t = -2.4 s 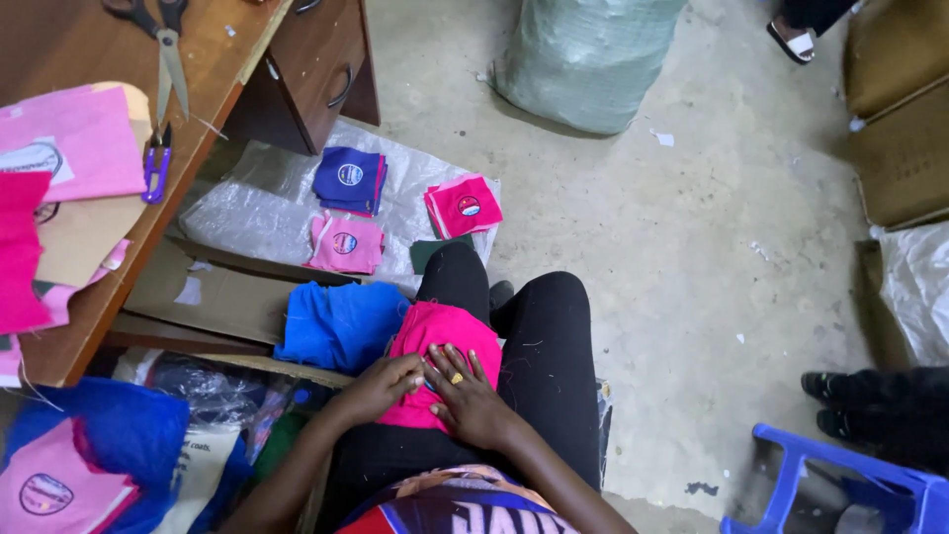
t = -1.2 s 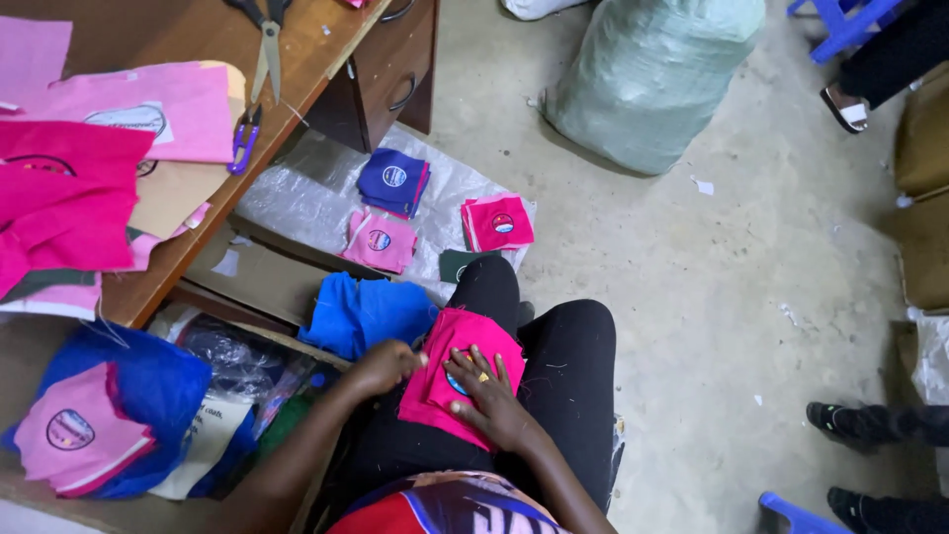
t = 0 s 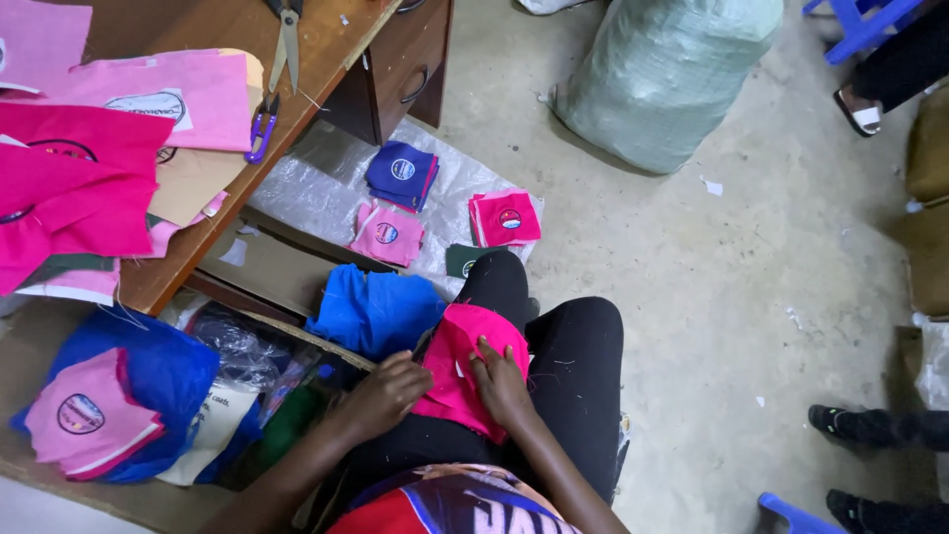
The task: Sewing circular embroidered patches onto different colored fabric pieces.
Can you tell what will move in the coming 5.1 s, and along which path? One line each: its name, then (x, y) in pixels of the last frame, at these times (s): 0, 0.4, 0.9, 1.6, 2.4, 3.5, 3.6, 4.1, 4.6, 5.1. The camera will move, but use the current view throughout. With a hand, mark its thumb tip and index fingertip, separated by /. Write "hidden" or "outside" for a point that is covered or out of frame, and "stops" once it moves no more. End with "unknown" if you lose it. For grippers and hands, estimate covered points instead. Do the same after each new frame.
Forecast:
stack of magenta fabric pieces: (472, 368) (474, 366) (478, 371) (480, 371) (480, 372) (489, 359) (484, 364) (471, 359) (461, 384) (538, 438)
magenta fabric piece with round patch: (62, 208) (62, 208) (62, 208) (62, 208) (62, 208) (62, 208) (62, 208) (62, 208) (24, 172) (389, 338)
left hand: (418, 393)/(434, 380) (452, 368)/(457, 357) (419, 403)/(435, 388) (436, 379)/(437, 383) (426, 411)/(438, 394) (474, 415)/(472, 378) (459, 422)/(463, 395) (458, 351)/(457, 345) (112, 172)/(100, 136) (396, 281)/(398, 272)
right hand: (473, 358)/(478, 344) (454, 374)/(464, 352) (469, 360)/(477, 351) (469, 357)/(469, 357) (473, 371)/(481, 339) (479, 374)/(473, 347) (478, 372)/(482, 340) (444, 415)/(461, 359) (439, 419)/(440, 361) (472, 372)/(465, 334)

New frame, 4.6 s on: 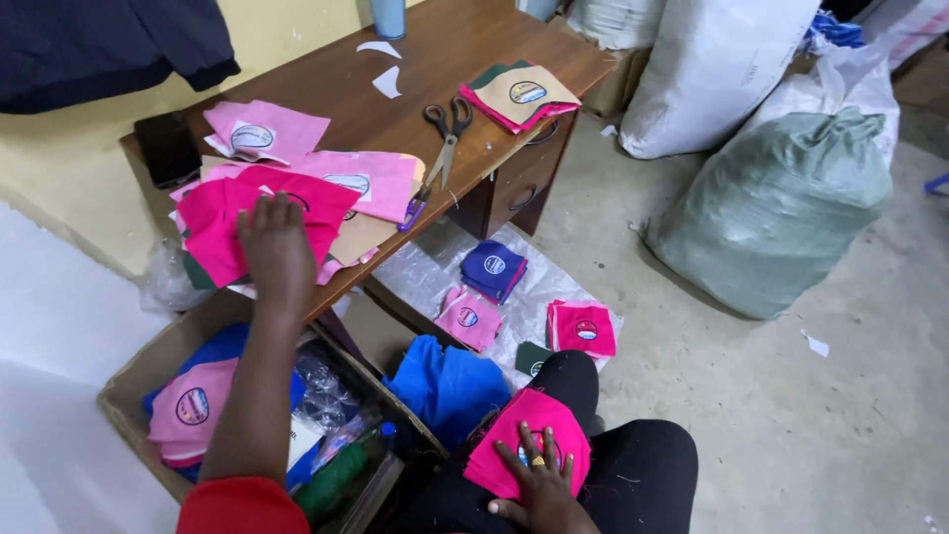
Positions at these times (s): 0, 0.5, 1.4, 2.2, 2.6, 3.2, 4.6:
stack of magenta fabric pieces: (529, 448) (528, 473) stops
magenta fabric piece with round patch: (237, 225) (457, 407) (551, 415) (567, 439) (533, 459) (530, 471) (543, 443)
magenta fabric piece with round patch: (308, 197) (308, 197) (308, 197) (308, 197) (308, 197) (308, 197) (279, 221)
left hand: (298, 234)/(299, 210) (480, 353)/(484, 345) (578, 406)/(576, 393) (559, 384)/(553, 390) (522, 411)/(522, 396) (569, 423)/(583, 409) (341, 240)/(322, 221)
right hand: (486, 504)/(496, 444) (529, 457)/(527, 419) (528, 492)/(568, 424) (635, 461)/(622, 450) (585, 492)/(587, 473) (537, 533)/outside (546, 458)/(554, 435)

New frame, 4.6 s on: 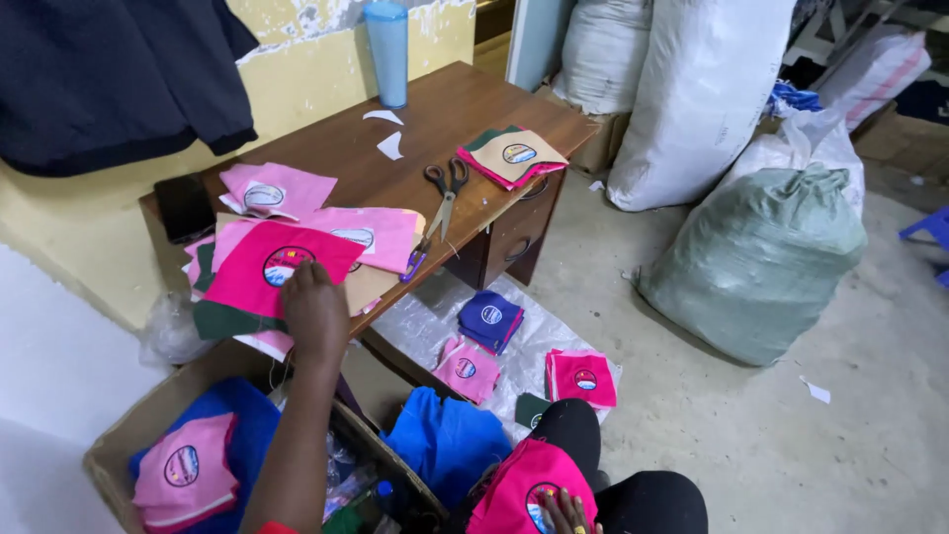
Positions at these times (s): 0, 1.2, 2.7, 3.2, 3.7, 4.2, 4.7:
magenta fabric piece with round patch: (282, 267) (542, 496) (539, 502) (553, 520) (553, 520) hidden hidden
light pink fabric piece with round patch: (359, 236) (359, 236) (463, 307) (597, 492) (629, 476) (617, 452) (579, 473)
left hand: (338, 285)/(321, 268) outside (417, 302)/(422, 302) (519, 444)/(541, 450) (535, 460)/(533, 419) (537, 487)/(565, 449) outside/(558, 533)
right hand: (540, 512)/(547, 486) (578, 520)/(557, 529) (595, 513)/(588, 500) (600, 522)/(596, 512) (626, 518)/(627, 503) (517, 529)/(527, 485) (613, 528)/(584, 514)

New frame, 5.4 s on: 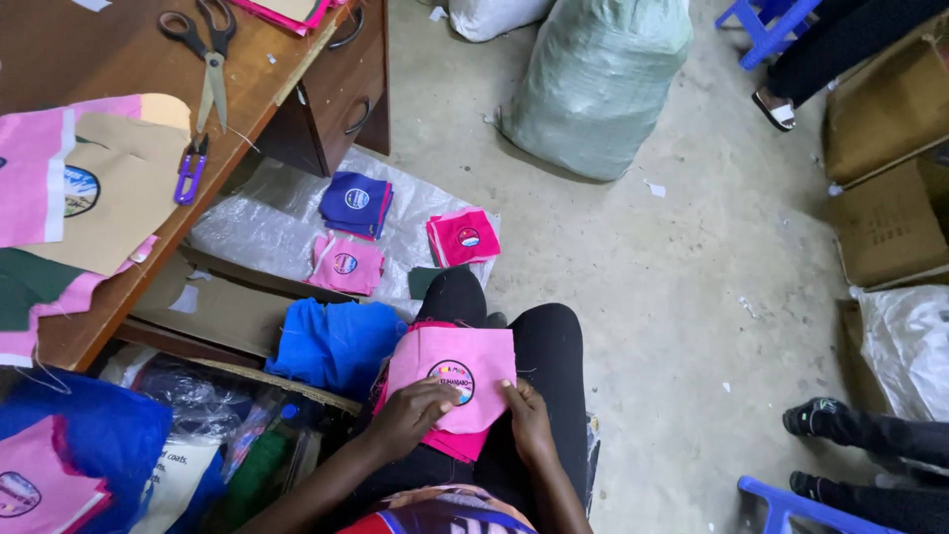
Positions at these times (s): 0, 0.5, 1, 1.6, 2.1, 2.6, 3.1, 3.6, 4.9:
light pink fabric piece with round patch: (451, 381) (423, 399) (424, 407) (424, 407) (424, 407) (424, 407) hidden hidden hidden
light pink fabric piece with white edge: (30, 175) (30, 175) outside (392, 320) (473, 384) (488, 375) (481, 381) (453, 395) (451, 383)
left hand: (448, 405)/(458, 401) (413, 369)/(418, 369) (80, 209)/(64, 209) (420, 362)/(414, 357) (501, 469)/(502, 442) (462, 418)/(454, 425) (441, 406)/(445, 374) (387, 403)/(409, 373) outside
right hand: (508, 385)/(500, 397) (503, 402)/(523, 389) (521, 380)/(535, 373) (485, 395)/(455, 373) (507, 391)/(494, 388) (522, 398)/(503, 382) (502, 406)/(493, 395) (496, 429)/(500, 416) (446, 417)/(446, 377)

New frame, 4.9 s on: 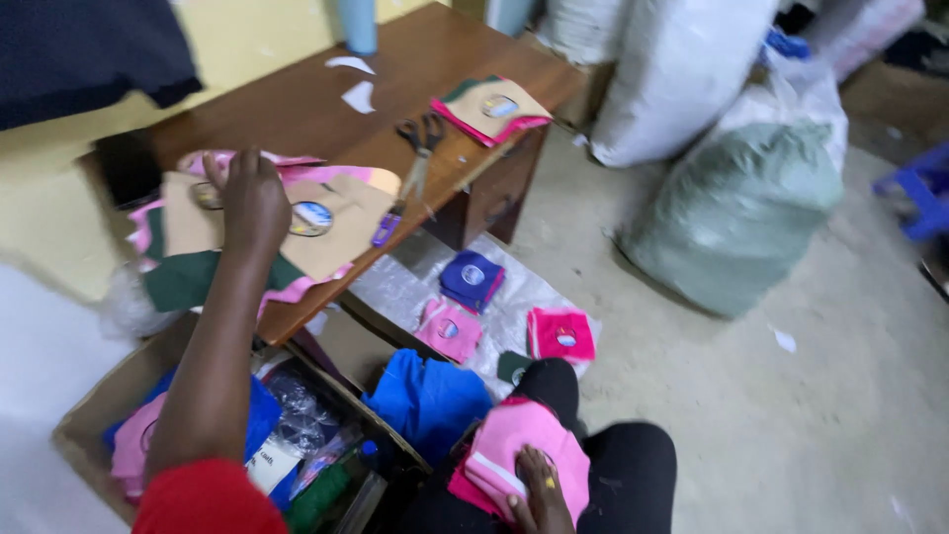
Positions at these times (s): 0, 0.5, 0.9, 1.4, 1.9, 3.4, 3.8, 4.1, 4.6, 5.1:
stack of magenta fabric pieces: (474, 487) (474, 487) (474, 487) (474, 487) (474, 487) (496, 502) (494, 497) (503, 497) (502, 499) (490, 499)
light pink fabric piece with white edge: (526, 460) (503, 469) (482, 476) (482, 476) hidden hidden hidden hidden hidden hidden
light pink fabric piece with white edge: (245, 162) (514, 452) (540, 444) (582, 462) (537, 464) (541, 449) stops
left hand: (277, 185)/(274, 179) outside/(570, 525) (538, 503)/(564, 480) (518, 438)/(521, 430) (519, 411)/(520, 401) (466, 489)/(481, 469) (471, 479)/(480, 464) (519, 463)/(532, 458) (472, 481)/(481, 474) (473, 480)/(472, 479)
right hand: (511, 494)/(520, 453) (586, 476)/(559, 463) (573, 494)/(578, 487) (646, 515)/(666, 490) (598, 487)/(586, 479) (553, 465)/(540, 473) (541, 464)/(527, 467) (518, 473)/(521, 463) (546, 453)/(543, 478) (547, 454)/(547, 483)

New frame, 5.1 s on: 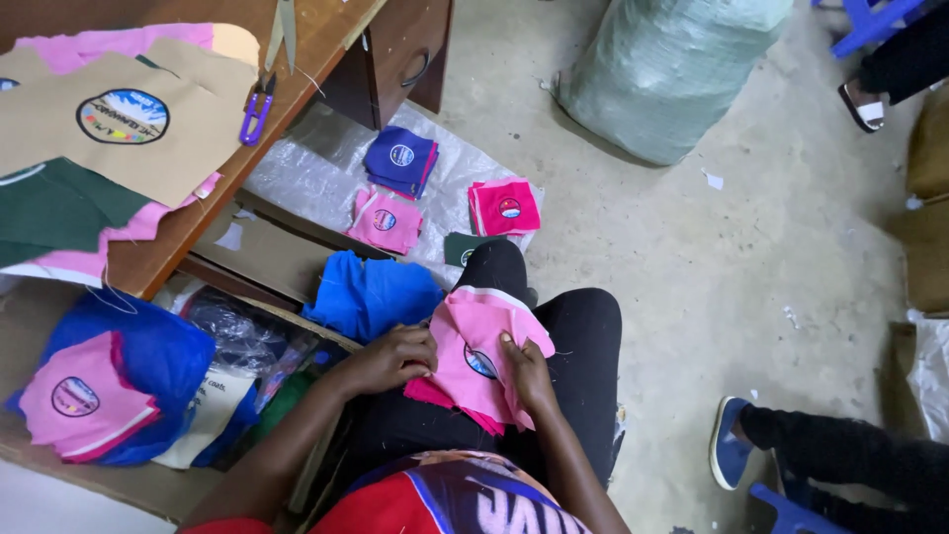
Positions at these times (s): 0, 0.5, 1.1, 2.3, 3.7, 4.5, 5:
stack of magenta fabric pieces: (442, 399) (458, 385) (460, 376) (463, 376) (471, 369) (467, 368) (461, 370)
left hand: (429, 373)/(428, 372) (497, 325)/(484, 329) (426, 390)/(441, 366) (482, 328)/(481, 317) (445, 387)/(453, 364) (441, 359)/(442, 357) (473, 336)/(476, 329)
right hand: (501, 334)/(505, 360) (508, 335)/(491, 355) (500, 333)/(499, 354) (480, 349)/(496, 368) (486, 349)/(490, 369) (490, 353)/(491, 370) (466, 353)/(495, 371)

